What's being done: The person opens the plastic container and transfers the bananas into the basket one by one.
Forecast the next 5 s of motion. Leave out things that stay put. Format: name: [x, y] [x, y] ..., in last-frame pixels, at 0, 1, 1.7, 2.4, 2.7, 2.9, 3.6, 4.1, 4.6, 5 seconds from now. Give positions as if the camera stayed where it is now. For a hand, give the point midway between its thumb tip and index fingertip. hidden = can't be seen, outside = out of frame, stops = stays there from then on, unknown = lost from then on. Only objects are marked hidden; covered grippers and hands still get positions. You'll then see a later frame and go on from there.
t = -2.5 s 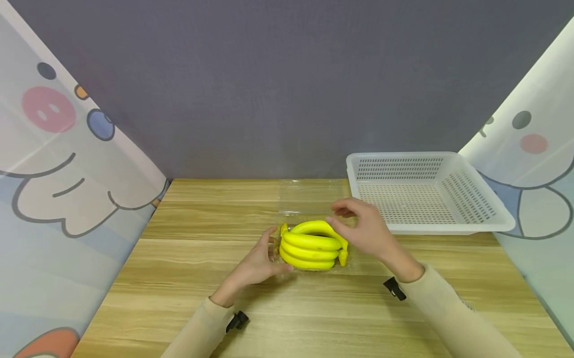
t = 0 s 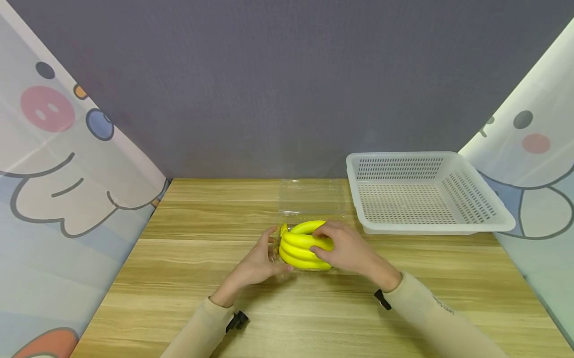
right hand: [312, 249] [306, 251] [303, 253] [304, 249] [303, 249] [303, 248] [304, 244] [306, 241] [308, 238] [309, 237]

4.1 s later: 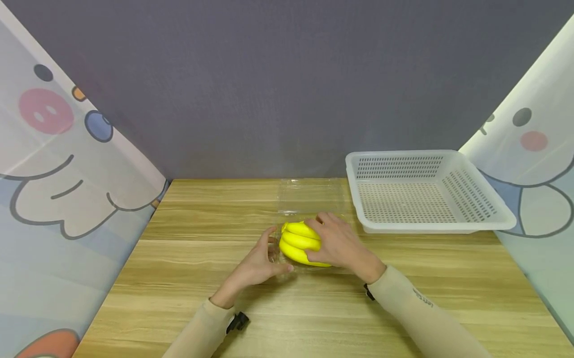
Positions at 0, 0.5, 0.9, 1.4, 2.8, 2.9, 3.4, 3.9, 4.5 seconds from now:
bunch of three yellow bananas: [309, 246] [311, 243] [311, 241] [311, 237] [320, 219] [320, 217] [325, 213] [332, 210] [342, 203]
right hand: [306, 241] [308, 238] [309, 236] [310, 233] [325, 213] [326, 212] [331, 208] [340, 205] [351, 197]

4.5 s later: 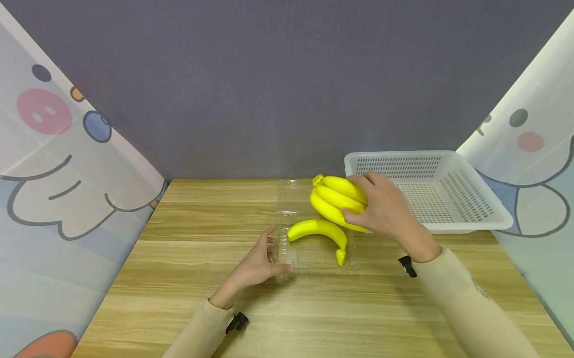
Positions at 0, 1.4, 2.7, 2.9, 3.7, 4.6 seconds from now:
bunch of three yellow bananas: [341, 203] [365, 189] [388, 186] [392, 187] [405, 191] [421, 196]
right hand: [349, 197] [374, 182] [398, 179] [402, 179] [414, 181] [431, 186]

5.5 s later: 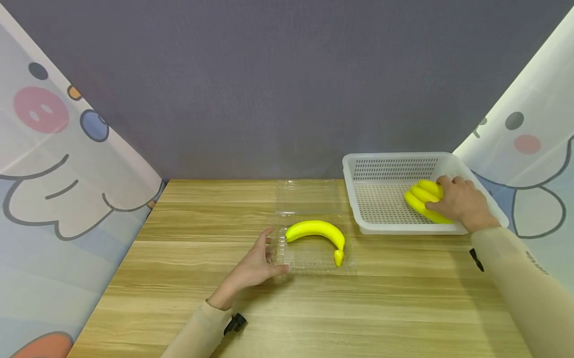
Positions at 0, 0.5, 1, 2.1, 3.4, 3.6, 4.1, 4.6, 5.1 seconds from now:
right hand: [442, 194] [445, 198] [448, 199] [441, 190] [418, 188] [414, 189] [404, 194] [396, 195] [384, 197]

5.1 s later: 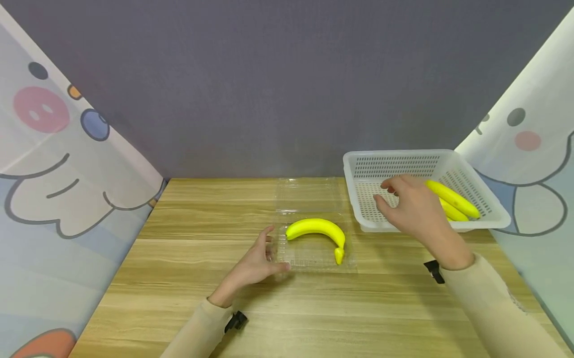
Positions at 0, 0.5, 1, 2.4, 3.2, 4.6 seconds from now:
right hand: [384, 195] [373, 199] [363, 204] [328, 215] [317, 220] [310, 227]

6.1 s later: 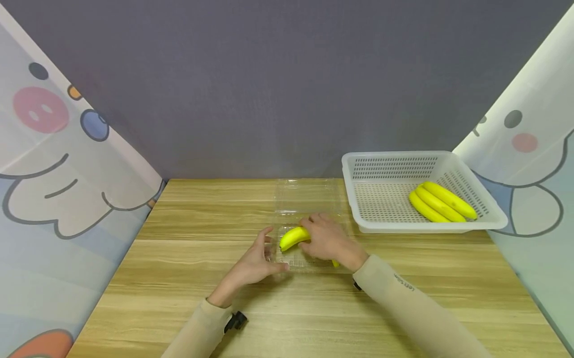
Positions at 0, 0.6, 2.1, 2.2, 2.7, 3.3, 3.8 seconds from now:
right hand: [298, 239] [292, 245] [292, 252] [292, 253] [293, 254] [293, 252] [295, 250]

